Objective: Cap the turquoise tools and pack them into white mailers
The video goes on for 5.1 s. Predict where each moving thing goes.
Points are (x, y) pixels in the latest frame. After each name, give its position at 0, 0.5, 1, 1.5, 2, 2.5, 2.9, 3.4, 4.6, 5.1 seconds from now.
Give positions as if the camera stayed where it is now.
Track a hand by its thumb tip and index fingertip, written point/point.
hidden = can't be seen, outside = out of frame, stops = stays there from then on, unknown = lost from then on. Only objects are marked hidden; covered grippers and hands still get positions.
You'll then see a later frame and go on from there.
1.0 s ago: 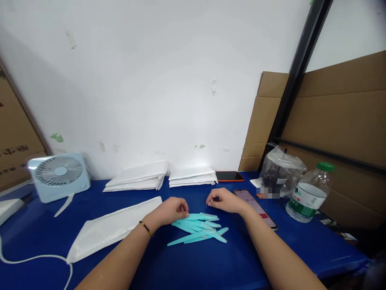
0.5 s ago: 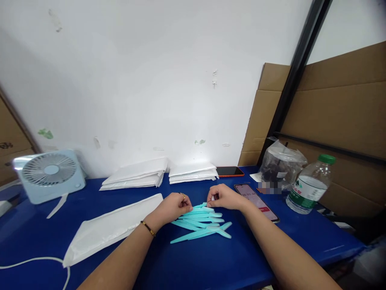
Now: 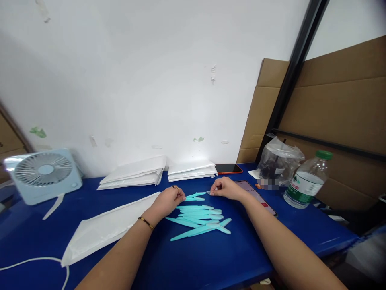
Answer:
turquoise eyebrow razor: hidden hidden hidden hidden hidden hidden hidden hidden (213, 229) (208, 216)
turquoise eyebrow razor: hidden hidden hidden hidden hidden (201, 214) (201, 214) (198, 206) hidden hidden
turquoise eyebrow razor: hidden hidden hidden hidden (201, 212) (200, 211) (190, 197) hidden hidden hidden
turquoise eyebrow razor: hidden hidden (200, 213) (200, 213) (199, 204) (194, 197) hidden hidden hidden hidden
turquoise eyebrow razor: (194, 207) (194, 207) (197, 207) (186, 195) (193, 196) hidden hidden hidden hidden hidden
left hand: (184, 197)/(184, 201) (183, 193)/(183, 197) (190, 207)/(188, 206) (183, 198)/(182, 196) (189, 204)/(185, 208) (192, 211)/(191, 210) (182, 199)/(180, 198) (186, 205)/(183, 205) (193, 223)/(191, 220) (192, 215)/(188, 216)
right hand: (210, 195)/(211, 194) (209, 193)/(209, 193) (209, 211)/(210, 206) (215, 196)/(216, 195) (212, 206)/(214, 204) (215, 212)/(216, 210) (216, 196)/(216, 194) (216, 206)/(217, 204) (214, 205)/(215, 204) (214, 202)/(217, 202)

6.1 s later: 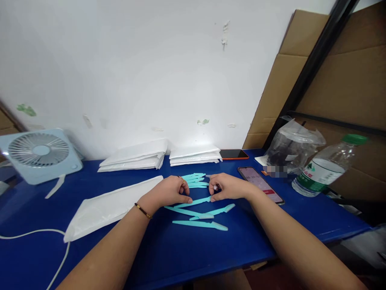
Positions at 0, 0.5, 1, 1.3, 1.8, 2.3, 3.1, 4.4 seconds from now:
turquoise eyebrow razor: (200, 224) (200, 224) (200, 224) (200, 224) (200, 224) (200, 224) (200, 224) (204, 211)
turquoise eyebrow razor: (188, 212) (188, 212) (188, 212) (188, 212) (189, 212) (189, 185) hidden hidden
turquoise eyebrow razor: (213, 213) (213, 213) (202, 200) (199, 186) hidden hidden hidden hidden
turquoise eyebrow razor: (194, 202) (191, 186) hidden hidden hidden hidden hidden hidden
clear plastic razor cap: (221, 227) (221, 227) (221, 227) (221, 227) (221, 227) (221, 227) (219, 163) hidden
left hand: (193, 202)/(187, 197) (188, 191)/(186, 181) (201, 208)/(195, 202) (193, 189)/(190, 190) (189, 210)/(187, 200) (189, 191)/(186, 185) (192, 179)/(191, 185) (202, 211)/(200, 209)
right hand: (212, 204)/(213, 198) (223, 198)/(220, 189) (223, 204)/(221, 201) (213, 188)/(214, 187) (213, 183)/(213, 185) (212, 179)/(214, 179) (220, 167)/(218, 165) (217, 176)/(217, 178)

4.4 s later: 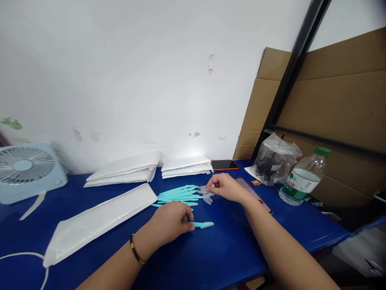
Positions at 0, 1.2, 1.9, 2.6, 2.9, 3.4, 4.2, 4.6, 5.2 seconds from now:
left hand: (194, 225)/(192, 224) (181, 207)/(181, 212) (178, 202)/(178, 201) (181, 190)/(179, 196) (182, 189)/(177, 198) (180, 189)/(177, 198) (183, 208)/(182, 214) (179, 205)/(181, 206) (180, 207)/(180, 208)
right hand: (209, 188)/(209, 190) (199, 211)/(200, 210) (214, 197)/(213, 197) (212, 184)/(211, 188) (207, 187)/(204, 190) (203, 192)/(199, 193) (205, 191)/(204, 193) (210, 202)/(210, 201) (204, 207)/(206, 206)

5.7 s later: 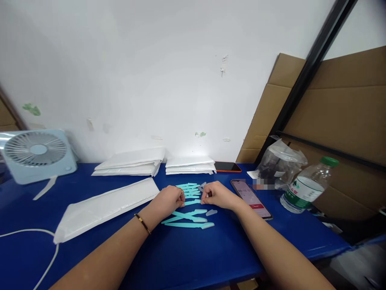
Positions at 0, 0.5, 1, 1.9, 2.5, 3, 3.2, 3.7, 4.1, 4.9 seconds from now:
turquoise eyebrow razor: (189, 225) (189, 225) (189, 225) (189, 225) (189, 225) (189, 225) (189, 225) (189, 225) (195, 230) (193, 232)
clear plastic razor cap: (211, 213) (212, 209) (213, 196) hidden hidden hidden hidden hidden hidden hidden
clear plastic razor cap: hidden hidden hidden hidden hidden (225, 197) (218, 197) (206, 198) (206, 203) hidden
left hand: (183, 204)/(183, 205) (187, 202)/(182, 205) (188, 209)/(186, 207) (188, 212)/(187, 208) (192, 217)/(194, 209) (191, 214)/(191, 199) (191, 214)/(192, 199) (193, 219)/(193, 203) (197, 225)/(200, 205) (194, 219)/(194, 199)
right hand: (201, 203)/(203, 204) (216, 210)/(211, 210) (217, 193)/(213, 191) (216, 200)/(210, 201) (202, 205)/(200, 202) (231, 200)/(223, 195) (219, 198)/(218, 198) (211, 198)/(209, 197) (205, 202)/(205, 201) (206, 198)/(207, 197)

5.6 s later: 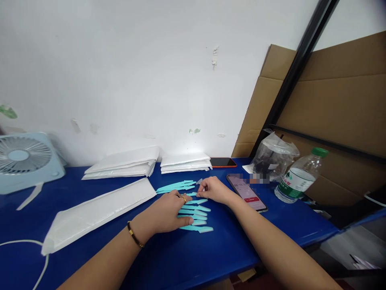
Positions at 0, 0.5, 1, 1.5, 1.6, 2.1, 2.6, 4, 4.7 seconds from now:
left hand: (193, 222)/(193, 202) (188, 214)/(190, 192) (190, 219)/(192, 196) (193, 220)/(195, 197) (192, 219)/(195, 195) (188, 215)/(189, 193) (188, 217)/(189, 194) (188, 219)/(190, 195) (192, 216)/(191, 193)
right hand: (198, 196)/(199, 196) (213, 186)/(210, 186) (210, 189)/(208, 188) (202, 193)/(200, 193) (203, 192)/(201, 193) (218, 185)/(214, 185) (216, 185)/(213, 184) (204, 192)/(202, 192) (205, 188)/(205, 188)

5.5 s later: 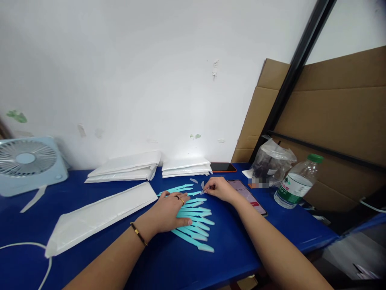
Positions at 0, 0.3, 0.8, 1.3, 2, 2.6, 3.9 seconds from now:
left hand: (193, 224)/(193, 199) (192, 225)/(194, 200) (191, 218)/(190, 195) (193, 224)/(192, 200) (191, 213)/(186, 191) (191, 216)/(188, 194) (191, 224)/(191, 188)
right hand: (205, 192)/(204, 191) (204, 191)/(202, 191) (208, 187)/(202, 184) (205, 190)/(204, 188) (201, 181)/(191, 182) (205, 184)/(203, 183) (198, 192)/(194, 184)

